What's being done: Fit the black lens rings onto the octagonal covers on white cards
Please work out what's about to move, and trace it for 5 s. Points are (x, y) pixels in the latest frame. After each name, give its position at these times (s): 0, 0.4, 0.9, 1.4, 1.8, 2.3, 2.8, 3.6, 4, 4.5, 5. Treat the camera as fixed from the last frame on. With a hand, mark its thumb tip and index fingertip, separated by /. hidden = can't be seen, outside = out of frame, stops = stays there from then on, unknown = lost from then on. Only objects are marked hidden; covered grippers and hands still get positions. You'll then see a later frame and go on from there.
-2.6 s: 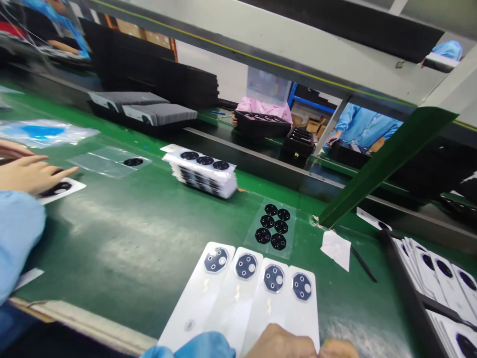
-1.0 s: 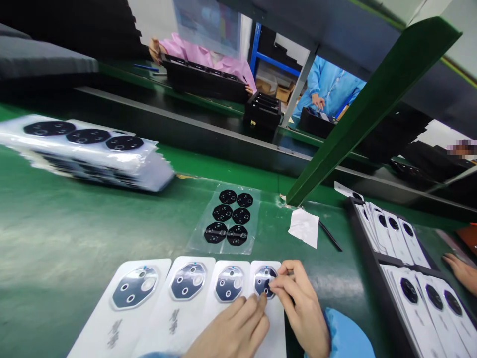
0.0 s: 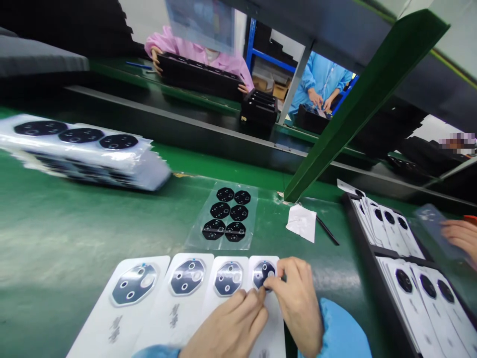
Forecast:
small black lens ring: (264, 284) (267, 281) (266, 282) (271, 275) (275, 270) (265, 274) (256, 277) (257, 276) (255, 277) (267, 265) (283, 259)
left hand: (253, 315)/(259, 311) (255, 314)/(259, 310) (255, 316)/(259, 310) (248, 308)/(252, 313) (244, 301)/(252, 302) (243, 303)/(250, 301) (247, 303)/(251, 301) (251, 306)/(251, 302) (250, 306)/(251, 301) (250, 302)/(251, 301) (199, 345)/(213, 332)
right hand: (280, 275)/(269, 288) (279, 274)/(268, 287) (277, 277)/(268, 289) (286, 258)/(279, 261) (278, 269)/(278, 271) (269, 277)/(267, 272) (269, 269)/(258, 279) (270, 265)/(259, 277) (270, 266)/(258, 279) (272, 260)/(264, 269) (284, 260)/(284, 262)

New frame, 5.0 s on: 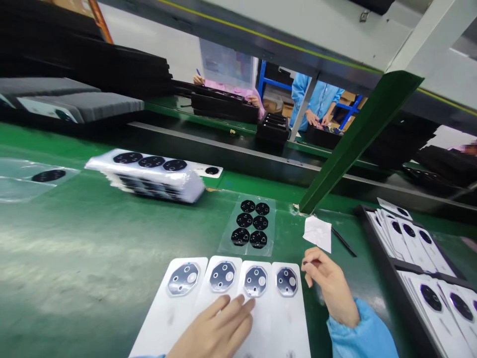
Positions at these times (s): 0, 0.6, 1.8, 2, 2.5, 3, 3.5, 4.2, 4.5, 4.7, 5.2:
small black lens ring: (304, 263) (292, 272) (254, 285) (252, 286) (252, 286) (254, 285) (255, 283) (269, 264) (277, 266) (280, 265) (272, 258)
left hand: (242, 326)/(248, 322) (242, 313)/(247, 315) (243, 316)/(251, 312) (243, 316)/(251, 314) (244, 318)/(251, 313) (243, 315)/(250, 314) (241, 319)/(249, 313) (239, 300)/(244, 304) stops
right hand: (305, 263)/(305, 266) (286, 274)/(285, 275) (264, 278)/(257, 288) (262, 280)/(255, 292) (264, 279)/(256, 291) (265, 279)/(255, 291) (264, 279)/(255, 291) (275, 265)/(265, 265) (279, 255)/(275, 273) (282, 251)/(283, 272) (275, 256)/(274, 258)

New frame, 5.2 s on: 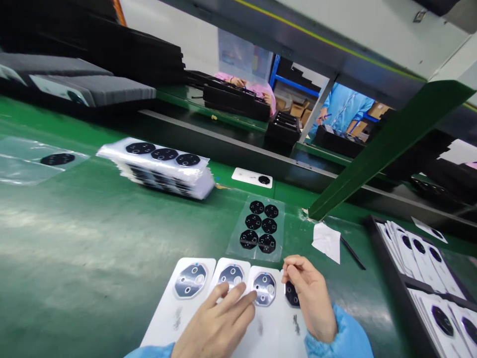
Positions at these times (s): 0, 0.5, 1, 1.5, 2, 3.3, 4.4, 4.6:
small black lens ring: (285, 266) (283, 267) (257, 282) (260, 282) (256, 283) (258, 283) (293, 255) (294, 259)
left hand: (251, 312)/(254, 312) (247, 308)/(253, 312) (247, 312)/(252, 314) (246, 309)/(250, 314) (245, 308)/(252, 311) (239, 310)/(252, 311) (243, 308)/(251, 316) (246, 308)/(249, 324)
right hand: (289, 265)/(287, 265) (283, 268)/(282, 267) (265, 280)/(260, 289) (269, 277)/(260, 286) (268, 278)/(260, 289) (266, 277)/(261, 288) (289, 257)/(286, 262) (298, 258)/(291, 256)

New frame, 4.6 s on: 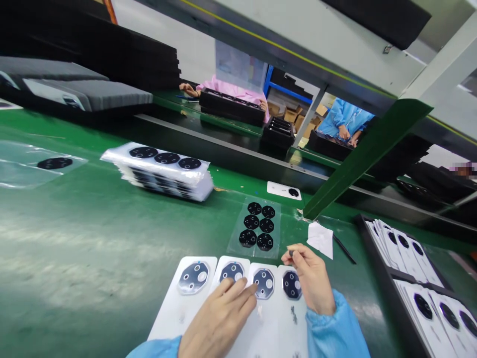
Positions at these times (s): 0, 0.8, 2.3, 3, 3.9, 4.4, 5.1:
small black lens ring: (291, 254) (294, 259) (229, 281) (228, 282) (227, 271) (222, 273) (221, 274)
left hand: (247, 299)/(251, 314) (221, 294)/(229, 307) (213, 312)/(223, 309) (212, 313)/(223, 307) (205, 297)/(218, 298) (204, 302)/(218, 298) (207, 301)/(219, 298)
right hand: (294, 252)/(288, 251) (297, 253)/(287, 266) (239, 279)/(229, 288) (240, 276)/(230, 288) (238, 266)/(229, 275) (233, 266)/(226, 277) (234, 266)/(223, 279)

